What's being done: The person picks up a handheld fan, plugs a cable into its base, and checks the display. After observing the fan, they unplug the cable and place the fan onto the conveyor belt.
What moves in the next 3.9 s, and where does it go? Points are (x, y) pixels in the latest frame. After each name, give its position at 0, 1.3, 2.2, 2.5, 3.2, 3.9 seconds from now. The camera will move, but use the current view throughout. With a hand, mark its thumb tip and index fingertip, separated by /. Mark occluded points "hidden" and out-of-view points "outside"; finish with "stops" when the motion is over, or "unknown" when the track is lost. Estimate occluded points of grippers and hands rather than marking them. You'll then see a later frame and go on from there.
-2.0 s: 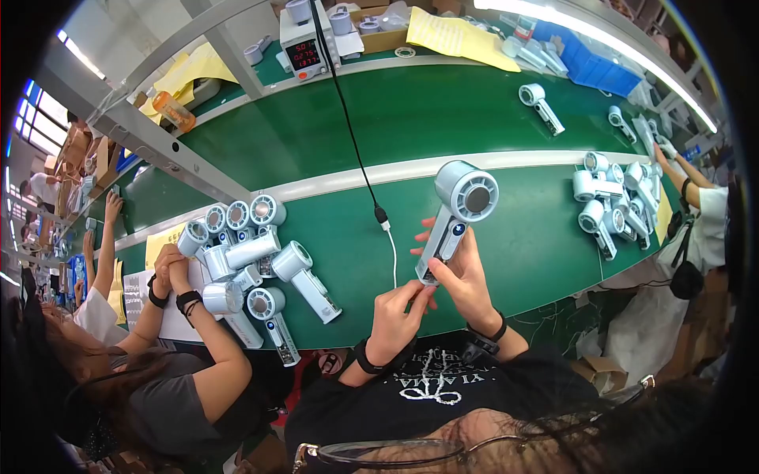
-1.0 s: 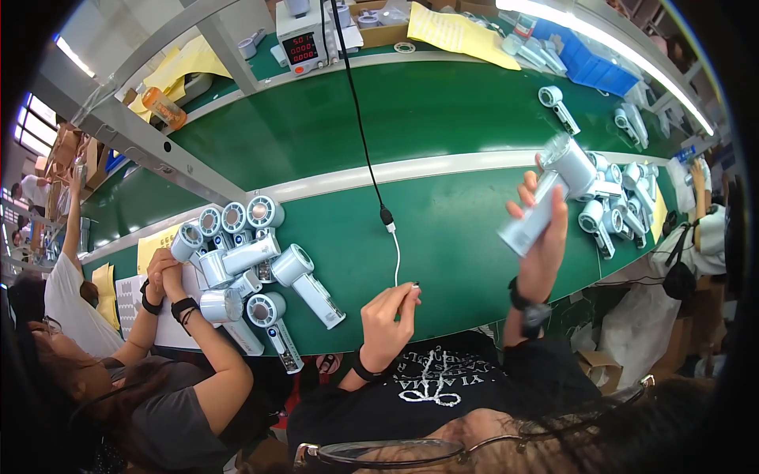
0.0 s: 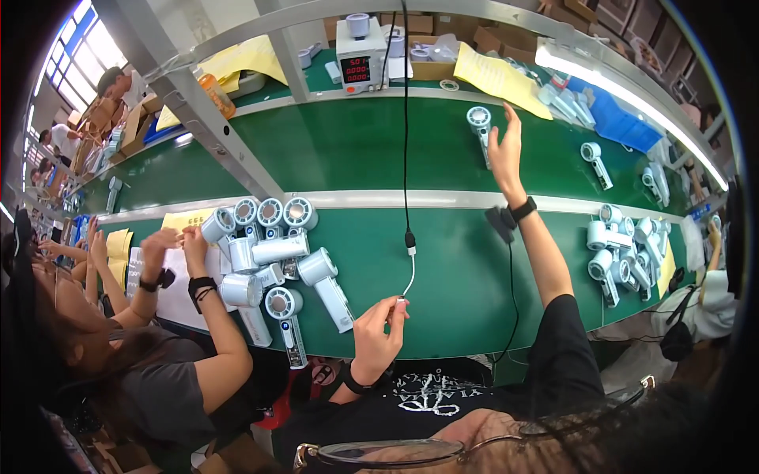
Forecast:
white charging cable: (413, 273) (388, 254) (371, 261) (370, 257) (369, 259) (364, 253)
light blue handheld fan: (325, 287) (459, 211) (455, 205) (444, 202) (442, 205) (442, 209)
left hand: (401, 304)/(401, 302) (416, 285)/(418, 286) (425, 268)/(423, 271) (420, 269)/(421, 276) (418, 273)/(417, 279) (418, 279)/(422, 285)
right hand: (498, 127)/(508, 104) (443, 224)/(438, 203) (437, 218)/(441, 199) (433, 233)/(436, 194) (423, 248)/(433, 201) (423, 255)/(438, 201)

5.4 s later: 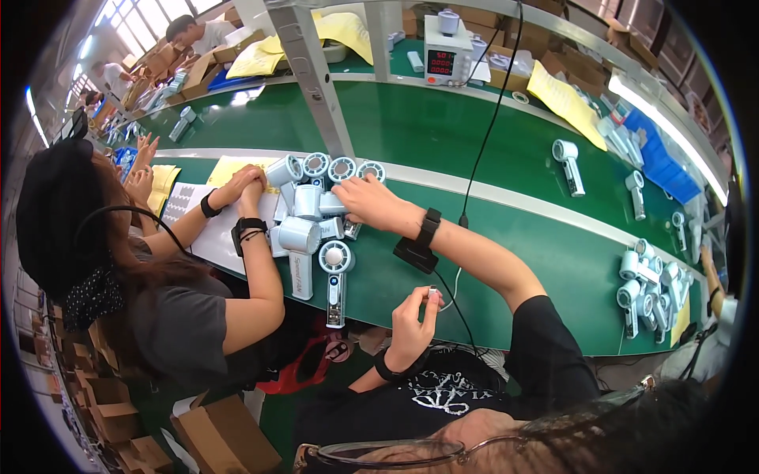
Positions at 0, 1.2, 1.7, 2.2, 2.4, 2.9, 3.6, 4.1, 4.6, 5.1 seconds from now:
white charging cable: (457, 282) (411, 246) (395, 251) (397, 252) (398, 253) (398, 253) (398, 252) (400, 251) (403, 248) (403, 246)
light blue handheld fan: (330, 203) (447, 218) (463, 215) (466, 217) (466, 219) (465, 220) (463, 217) (475, 220) (542, 203) (542, 251)
left hand: (433, 294)/(434, 295) (444, 289)/(447, 291) (433, 286)/(438, 297) (442, 289)/(448, 292) (444, 293)/(448, 291) (445, 295)/(451, 292) (441, 295)/(446, 295) (440, 300)/(442, 300) (433, 293)/(434, 294) (429, 287)/(427, 291)
right hand: (349, 211)/(337, 189) (452, 238)/(430, 226) (451, 250)/(439, 224) (456, 251)/(444, 218) (455, 252)/(446, 211) (455, 257)/(446, 214) (451, 254)/(447, 211) (446, 250)/(456, 218) (508, 227)/(515, 202) (501, 258)/(506, 237)

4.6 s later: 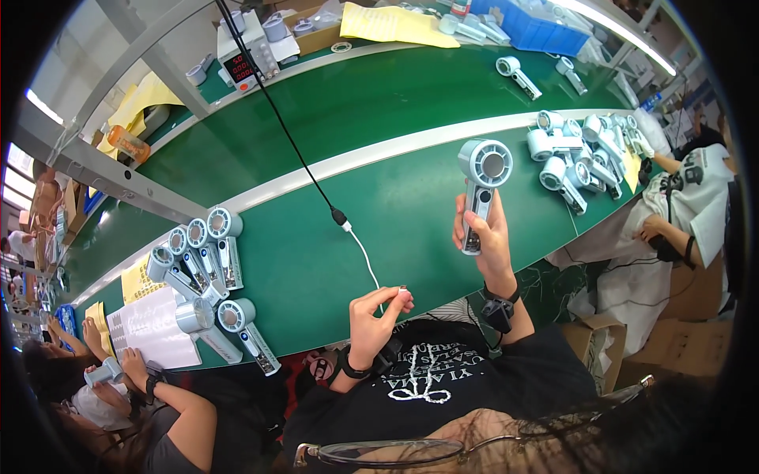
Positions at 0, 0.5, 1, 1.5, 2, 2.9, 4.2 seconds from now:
white charging cable: (365, 255) (365, 253) (364, 245) (360, 246) (363, 243) (367, 247) (303, 310)
light blue handheld fan: (482, 190) (481, 228) (513, 273) (503, 269) (516, 315) (522, 268) hidden
red plastic basket: hidden hidden (494, 251) (504, 258) (519, 277) (524, 288) (524, 288)
left hand: (404, 294)/(407, 294) (399, 288)/(400, 292) (376, 267)/(377, 274) (370, 266)/(371, 273) (376, 267)/(377, 273) (376, 269)/(378, 274) (277, 329)/(278, 327)
right hand: (467, 213)/(472, 184) (468, 245)/(471, 222) (508, 267)/(508, 265) (483, 286)/(477, 287) (516, 302)/(511, 300) (509, 250)/(518, 240) (220, 228)/(228, 196)

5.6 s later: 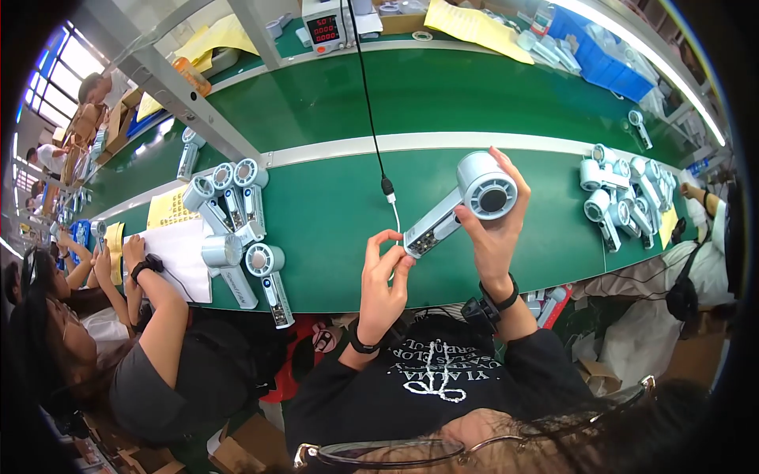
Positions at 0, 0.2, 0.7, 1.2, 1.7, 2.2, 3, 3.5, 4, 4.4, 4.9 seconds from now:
white charging cable: (396, 217) (398, 220) (399, 222) (400, 223) (395, 228) (397, 227) (343, 253) (375, 220) (391, 216) (394, 221) (397, 224)
light blue handheld fan: (464, 203) (469, 202) (469, 208) (473, 210) (479, 198) (459, 83) (546, 79) stops
light blue handheld fan: (270, 280) (270, 280) (270, 280) (270, 280) (270, 280) (270, 280) (280, 270) (433, 195) (469, 199) (464, 197) (460, 202)
left hand: (409, 257)/(411, 260) (417, 260)/(419, 263) (419, 268)/(422, 272) (422, 272)/(427, 272) (436, 269)/(432, 267) (392, 265)/(388, 267) (305, 295)/(308, 296) (387, 251)/(387, 255) (409, 250)/(406, 254) (411, 259)/(412, 265) (412, 265)/(415, 270)
right hand: (462, 203)/(503, 158) (474, 213)/(503, 154) (479, 218)/(505, 160) (483, 216)/(516, 162) (490, 187)/(480, 172) (462, 100)/(475, 68) (285, 273)/(285, 234) (451, 185)/(457, 156) (477, 207)/(513, 160) (461, 216)/(510, 154) (444, 237)/(501, 163)

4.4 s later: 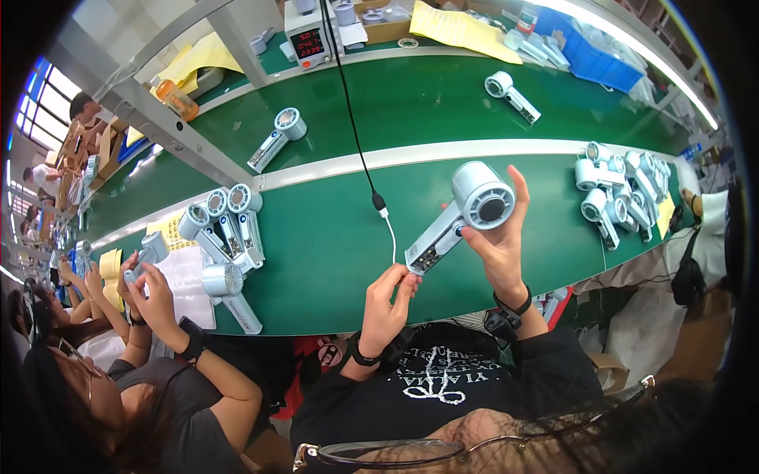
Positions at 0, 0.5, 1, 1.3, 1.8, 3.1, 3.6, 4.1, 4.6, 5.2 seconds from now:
white charging cable: (393, 239) (396, 242) (398, 245) (397, 244) (397, 241) (394, 239) (384, 221) (397, 238) stops
light blue handheld fan: (463, 217) (463, 223) (467, 223) (470, 221) (529, 174) (574, 84) stops
light blue handheld fan: (277, 136) (277, 136) (277, 136) (277, 136) (277, 136) (371, 110) (427, 175) (484, 222) (481, 216) (478, 221)
left hand: (413, 276)/(414, 281) (413, 283)/(417, 286) (416, 286)/(420, 290) (419, 284)/(420, 288) (398, 279)/(401, 285) (385, 261)/(389, 265) (408, 247)/(415, 245) (428, 276)/(429, 279) (423, 277)/(423, 281) (418, 273)/(421, 275)
right hand: (460, 233)/(507, 166) (444, 255)/(498, 175) (446, 259)/(498, 176) (452, 251)/(502, 169) (522, 196)/(536, 151) (382, 108)/(396, 96) (467, 167)/(471, 142) (486, 205)/(514, 164) (458, 248)/(514, 166) (446, 260)/(508, 188)

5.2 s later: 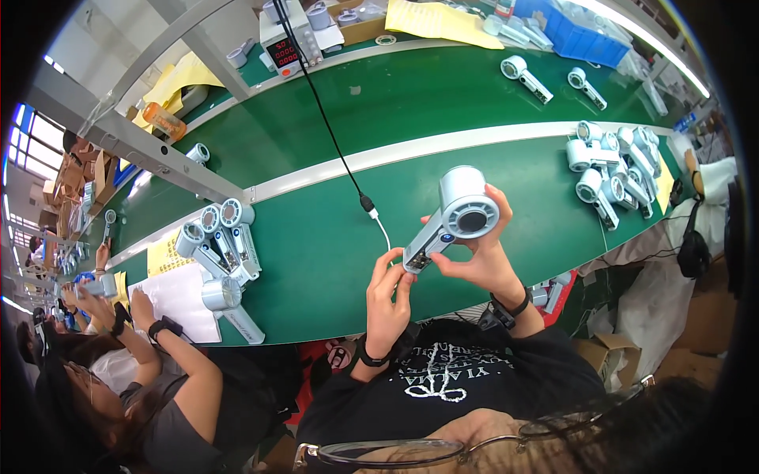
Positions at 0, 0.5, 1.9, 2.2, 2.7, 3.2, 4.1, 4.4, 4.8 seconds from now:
white charging cable: (385, 235) (386, 236) (389, 237) (389, 236) (381, 245) (335, 251) (393, 247) (388, 248) (383, 249)
light blue handheld fan: (452, 220) (455, 217) (448, 190) (473, 69) (505, 83) stops
light blue handheld fan: (197, 158) (197, 158) (197, 158) (197, 158) (197, 158) (194, 150) (474, 192) (456, 205) (453, 203)
left hand: (409, 273)/(413, 274) (410, 278)/(415, 282) (431, 284)/(428, 278) (413, 277)/(413, 276) (352, 266)/(365, 275) (330, 275)/(343, 281) (454, 265)/(455, 267) (446, 266)/(444, 263) (435, 267)/(433, 267)
right hand: (434, 258)/(489, 180) (438, 252)/(485, 163) (436, 217)/(485, 148) (472, 86)/(500, 41) (369, 87)/(378, 66) (284, 150)/(281, 130) (479, 222)/(456, 186) (459, 224)/(440, 197) (444, 231)/(440, 195)

